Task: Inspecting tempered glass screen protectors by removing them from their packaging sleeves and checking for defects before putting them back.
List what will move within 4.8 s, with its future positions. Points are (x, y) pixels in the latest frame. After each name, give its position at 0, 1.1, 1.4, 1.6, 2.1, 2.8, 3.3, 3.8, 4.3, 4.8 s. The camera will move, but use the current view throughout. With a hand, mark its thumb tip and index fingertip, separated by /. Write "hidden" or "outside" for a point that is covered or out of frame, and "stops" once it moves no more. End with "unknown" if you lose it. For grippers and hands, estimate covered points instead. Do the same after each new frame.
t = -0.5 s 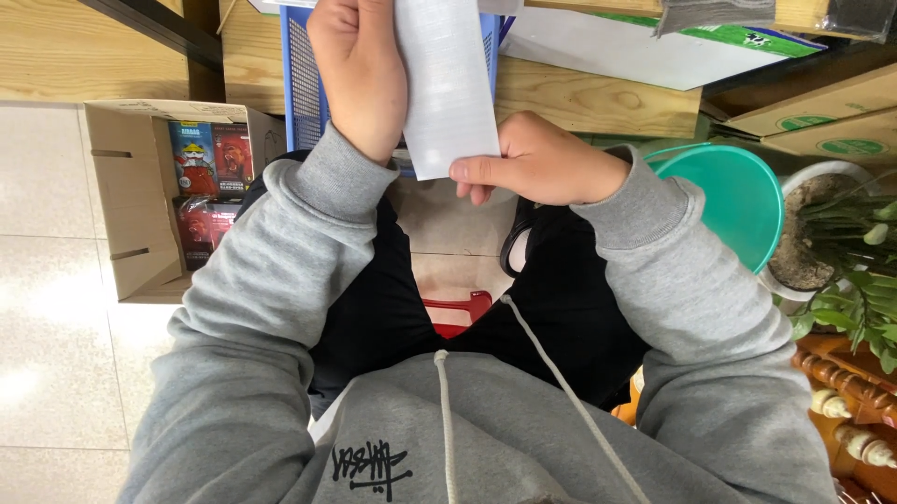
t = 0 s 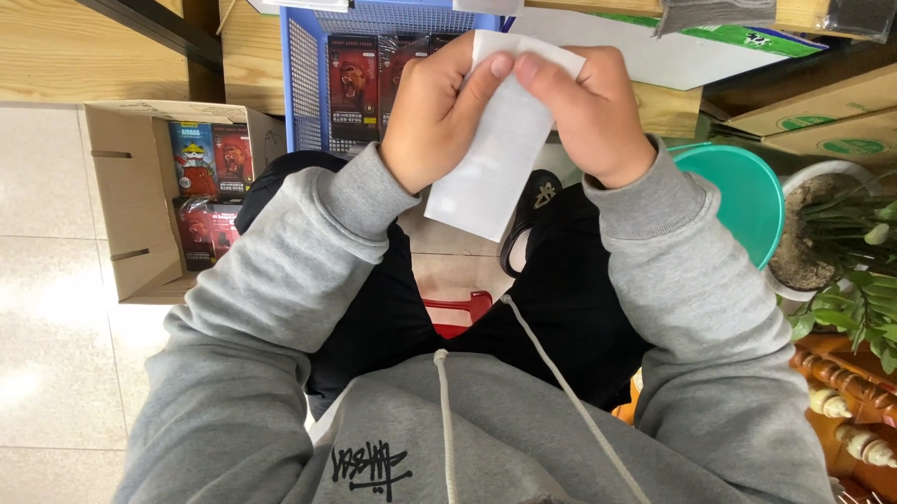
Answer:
screen protector in white sleeve: (502, 136) (534, 96) (492, 120) (470, 95) (427, 77) (436, 72) (491, 116) (484, 103) (454, 77) (490, 117)
left hand: (504, 61)/(516, 64) (526, 101)/(517, 134) (494, 48)/(484, 103) (446, 11)/(436, 61) outside/(338, 21) outside (468, 37)/(518, 48) (470, 32)/(521, 41) outside (499, 67)/(532, 60)
right hand: (522, 62)/(539, 99) (577, 6)/(577, 51) (518, 52)/(541, 103) (471, 110)/(467, 124) (442, 165)/(451, 198) (462, 137)/(455, 59) (475, 97)/outside (483, 84)/outside (427, 162)/(416, 60) (518, 41)/outside

